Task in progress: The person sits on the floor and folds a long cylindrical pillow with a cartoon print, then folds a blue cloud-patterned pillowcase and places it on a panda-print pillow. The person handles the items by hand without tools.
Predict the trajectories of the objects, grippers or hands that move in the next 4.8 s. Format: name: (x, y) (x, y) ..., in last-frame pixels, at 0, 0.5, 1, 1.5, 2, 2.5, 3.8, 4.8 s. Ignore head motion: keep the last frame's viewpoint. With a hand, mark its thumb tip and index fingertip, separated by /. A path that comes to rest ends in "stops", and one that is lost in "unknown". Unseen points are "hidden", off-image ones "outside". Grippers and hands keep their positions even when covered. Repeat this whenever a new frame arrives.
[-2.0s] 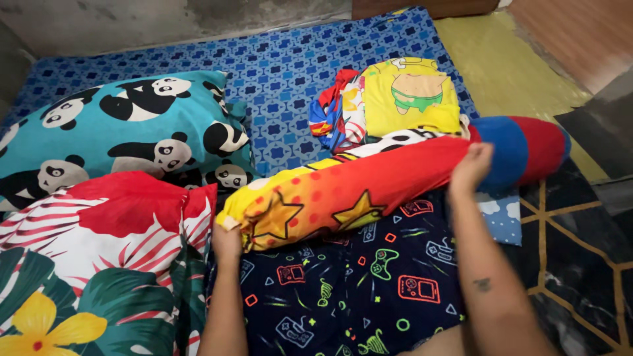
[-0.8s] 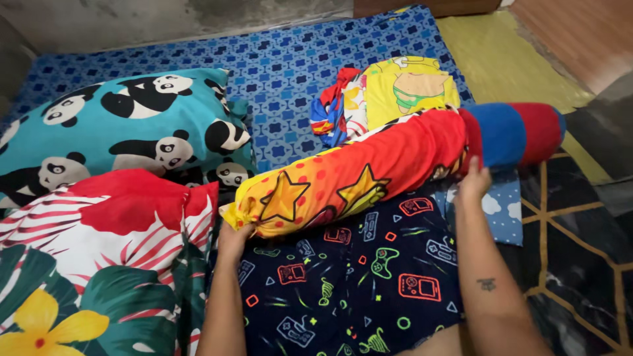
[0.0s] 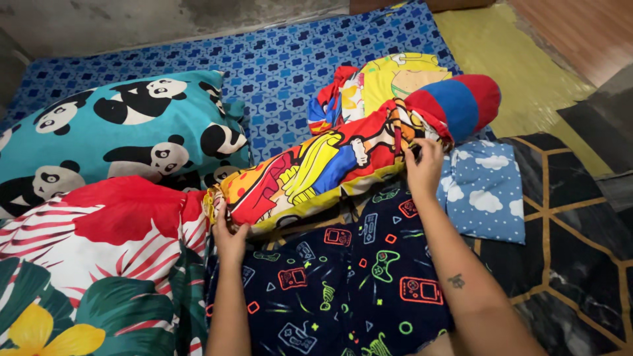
long bolster pillow with cartoon-print cover: (346, 163) (347, 155) (355, 165) (362, 169) (367, 171) (373, 164) (362, 173) (363, 175)
left hand: (248, 225)/(223, 200) (259, 228)/(229, 202) (252, 220)/(240, 213) (275, 216)/(247, 192) (351, 181)/(329, 161) (334, 173)/(313, 171) (343, 167)/(330, 153) (349, 164)/(333, 151)
right hand: (405, 153)/(414, 143) (402, 148)/(413, 141) (462, 141)/(466, 144) (459, 165)/(463, 168) (458, 168)/(461, 168) (468, 155)/(483, 150) (453, 140)/(449, 145) (516, 127)/(532, 124)

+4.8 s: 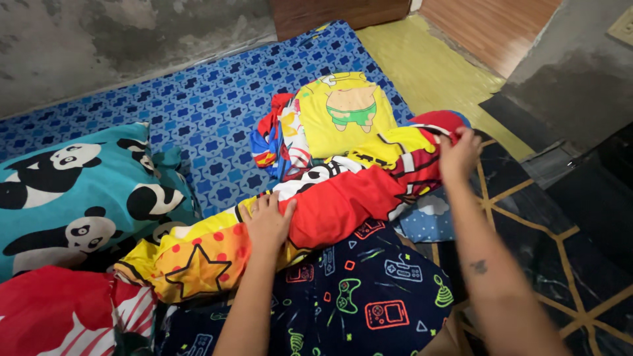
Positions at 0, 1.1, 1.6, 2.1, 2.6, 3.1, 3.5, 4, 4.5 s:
left hand: (294, 204)/(276, 192) (279, 211)/(264, 221) (275, 215)/(270, 228) (267, 193)/(258, 198) (271, 196)/(257, 193) (271, 199)/(257, 197) (256, 188)/(246, 198) (267, 221)/(257, 229) (274, 222)/(261, 206)
right hand: (442, 137)/(455, 132) (414, 148)/(420, 151) (398, 154)/(404, 156) (392, 156)/(396, 161) (446, 122)/(449, 124) (484, 132)/(487, 136) (484, 126)/(484, 131) (470, 152)/(476, 149) (395, 152)/(408, 149)

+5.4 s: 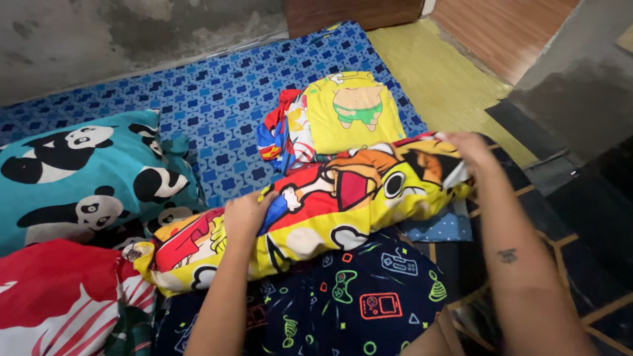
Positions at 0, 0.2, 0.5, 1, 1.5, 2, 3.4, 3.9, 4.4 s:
long bolster pillow with cartoon-print cover: (316, 210) (320, 195) (334, 195) (335, 202) (335, 197) (321, 196) (324, 206) (325, 201) (308, 184)
left hand: (277, 193)/(261, 200) (275, 182)/(257, 188) (279, 185)/(263, 190) (278, 183)/(262, 189) (268, 245)/(262, 211) (232, 186)/(236, 181) (169, 247)/(147, 245) (161, 259)/(159, 262) (149, 261)/(148, 268)
right hand: (444, 136)/(440, 140) (481, 115)/(483, 118) (514, 119)/(517, 130) (520, 159)/(517, 175) (496, 181)/(493, 183) (507, 111)/(516, 110) (496, 169)/(518, 173) (441, 175)/(441, 163) (442, 105)/(441, 109)

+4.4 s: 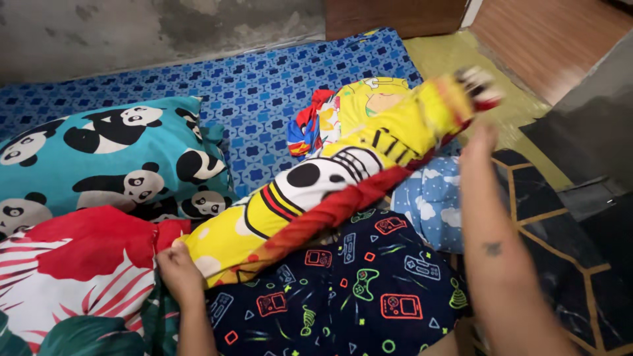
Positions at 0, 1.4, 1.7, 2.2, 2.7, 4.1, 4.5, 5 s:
long bolster pillow with cartoon-print cover: (336, 183) (331, 198) (287, 195) hidden hidden outside stops
blue cloud-patterned pillowcase: (433, 203) (433, 203) (433, 203) (433, 203) (433, 203) (433, 203) (435, 223) (418, 202)
left hand: (180, 242)/(178, 248) (213, 243)/(196, 252) (161, 246)/(164, 254) outside unknown
right hand: (478, 115)/(477, 119) (369, 180)/(355, 176) (372, 145)/(350, 133) outside outside (349, 206)/(362, 193) (414, 205)/(419, 202) (414, 195)/(418, 192)

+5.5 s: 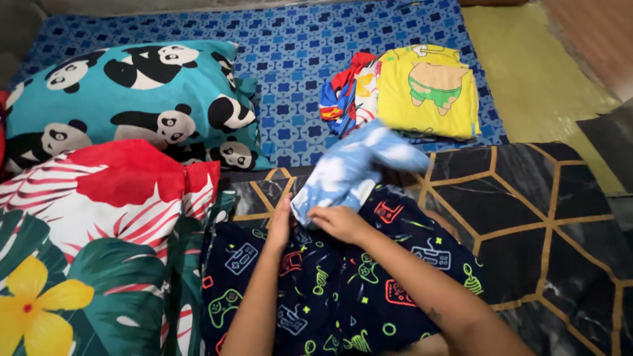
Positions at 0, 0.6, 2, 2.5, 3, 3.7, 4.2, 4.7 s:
blue cloud-patterned pillowcase: (351, 168) (330, 191) (286, 164) (289, 163) (249, 104) (299, 163) (323, 166) (296, 150)
left hand: (294, 203)/(295, 193) (288, 206)/(286, 192) (283, 193)/(286, 191) (267, 191)/(282, 187) (265, 158)/(284, 154) (233, 197)/(244, 186) (239, 200)/(235, 189) (323, 151)/(335, 152)
right hand: (317, 219)/(314, 215) (392, 169)/(394, 155) (327, 186)/(323, 183) (336, 175)/(335, 166) (347, 54)/(352, 30) (413, 122)/(406, 124) (431, 156)/(435, 153) (345, 199)/(336, 187)

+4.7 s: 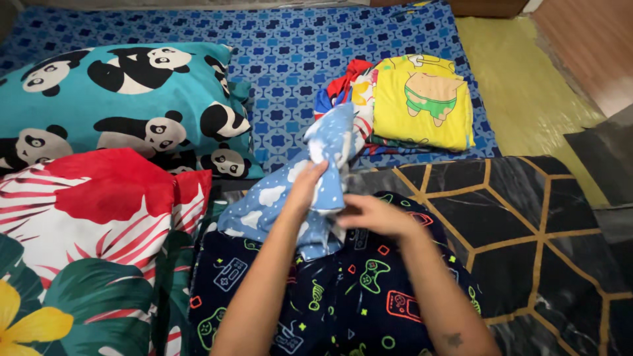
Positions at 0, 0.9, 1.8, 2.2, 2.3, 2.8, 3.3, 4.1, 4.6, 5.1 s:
blue cloud-patterned pillowcase: (302, 188) (306, 214) (308, 121) (316, 150) (317, 157) (323, 164) (321, 171) (319, 170) (313, 163) (312, 154)
left hand: (321, 165)/(332, 166) (286, 238)/(283, 235) (269, 175)/(284, 168) (271, 226)/(266, 224) (272, 221)/(260, 228) (310, 249)/(314, 239) (308, 251)/(302, 242) (301, 221)/(314, 213) (240, 212)/(242, 197) (254, 224)/(255, 203)
right hand: (342, 216)/(333, 203) (352, 200)/(353, 193) (388, 151)/(369, 145) (412, 194)/(381, 189) (417, 198)/(389, 191) (376, 203)/(367, 191) (384, 224)/(389, 224) (354, 191)/(355, 183) (374, 206)/(366, 201) (347, 142)/(348, 138)

